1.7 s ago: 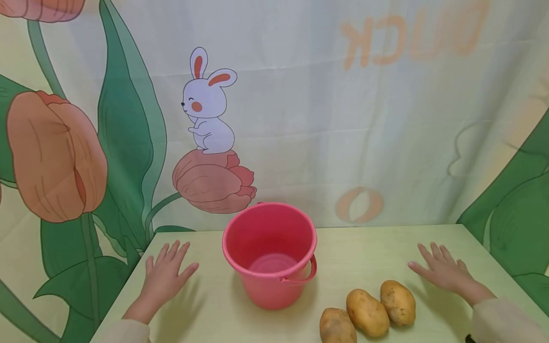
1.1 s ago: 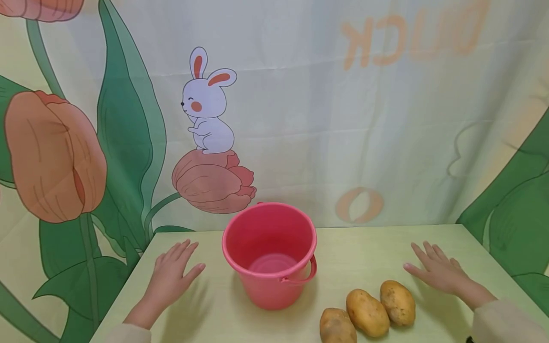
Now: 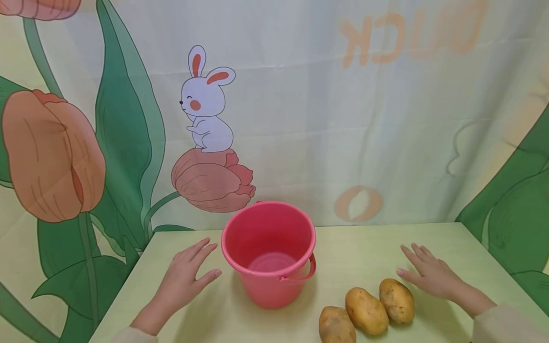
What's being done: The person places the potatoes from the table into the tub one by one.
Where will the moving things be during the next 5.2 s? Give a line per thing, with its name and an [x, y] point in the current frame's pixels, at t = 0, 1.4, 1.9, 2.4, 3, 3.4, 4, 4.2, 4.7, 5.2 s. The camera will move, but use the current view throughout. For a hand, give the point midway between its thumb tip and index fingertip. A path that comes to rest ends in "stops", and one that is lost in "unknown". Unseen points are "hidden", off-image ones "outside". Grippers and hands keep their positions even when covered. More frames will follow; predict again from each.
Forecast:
left hand: [224, 251] [236, 253] stops

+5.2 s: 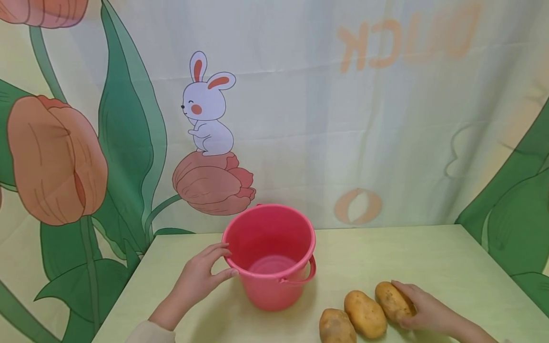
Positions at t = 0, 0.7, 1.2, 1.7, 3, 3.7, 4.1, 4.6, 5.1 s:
yellow-brown potato: [395, 303] [393, 302] [393, 302] [393, 303] [396, 293] [395, 282] [392, 273] [387, 268] [385, 263]
right hand: [385, 292] [390, 294] [392, 293] [389, 294] [391, 283] [389, 271] [386, 264] [383, 258] [381, 254]

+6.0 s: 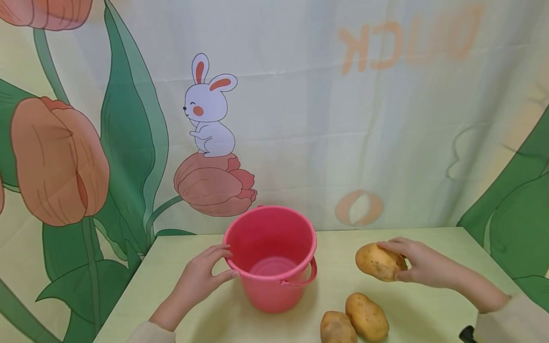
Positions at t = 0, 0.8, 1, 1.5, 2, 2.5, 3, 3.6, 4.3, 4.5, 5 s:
yellow-brown potato: [380, 262] [370, 254] [367, 253] [360, 251] [354, 246] [349, 238] [341, 235] [327, 232] [318, 230] [315, 230] [310, 231]
right hand: [377, 252] [367, 247] [364, 244] [359, 242] [353, 238] [349, 232] [339, 229] [328, 226] [318, 222] [315, 222] [311, 222]

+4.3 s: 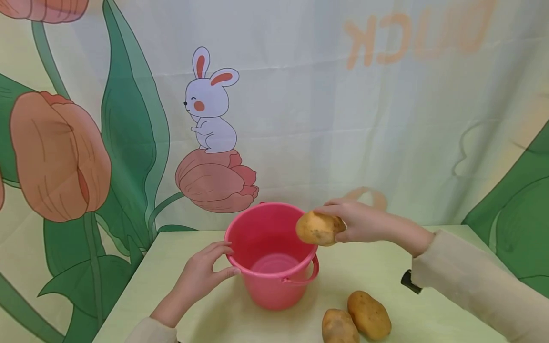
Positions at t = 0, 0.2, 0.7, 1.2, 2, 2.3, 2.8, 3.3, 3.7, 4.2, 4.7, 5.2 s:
yellow-brown potato: [320, 229] [317, 228] [312, 228] [304, 232] [294, 232] [292, 234] [288, 241] [283, 249] [280, 254] [276, 258] [273, 260] [271, 263]
right hand: [321, 220] [318, 220] [313, 220] [304, 224] [293, 227] [292, 228] [287, 236] [284, 243] [281, 247] [276, 252] [274, 256] [274, 259]

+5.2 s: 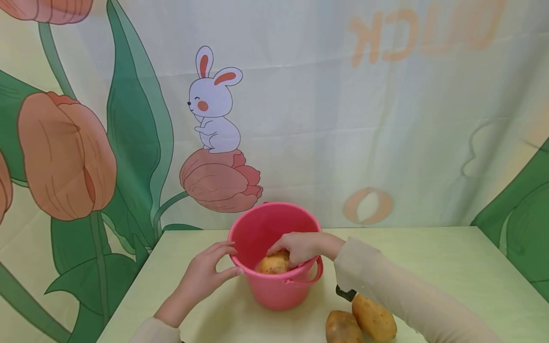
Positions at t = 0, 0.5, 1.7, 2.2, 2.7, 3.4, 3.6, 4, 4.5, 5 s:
right hand: [277, 259] [279, 261] [282, 251] [282, 249] [283, 247] [287, 243] [290, 244] [295, 245] [304, 251] [309, 256]

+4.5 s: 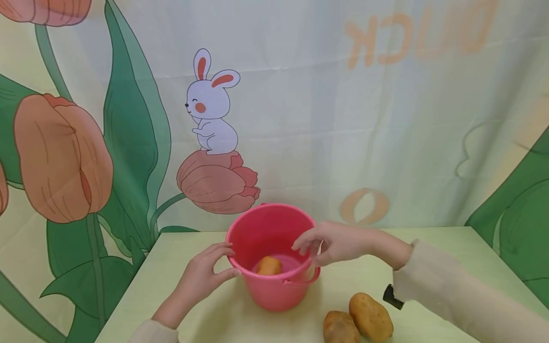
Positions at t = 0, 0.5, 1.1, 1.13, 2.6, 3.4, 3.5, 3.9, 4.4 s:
right hand: [301, 251] [306, 257] [314, 259] [315, 259] [332, 275] [338, 285] [339, 285] [344, 290] [348, 290]

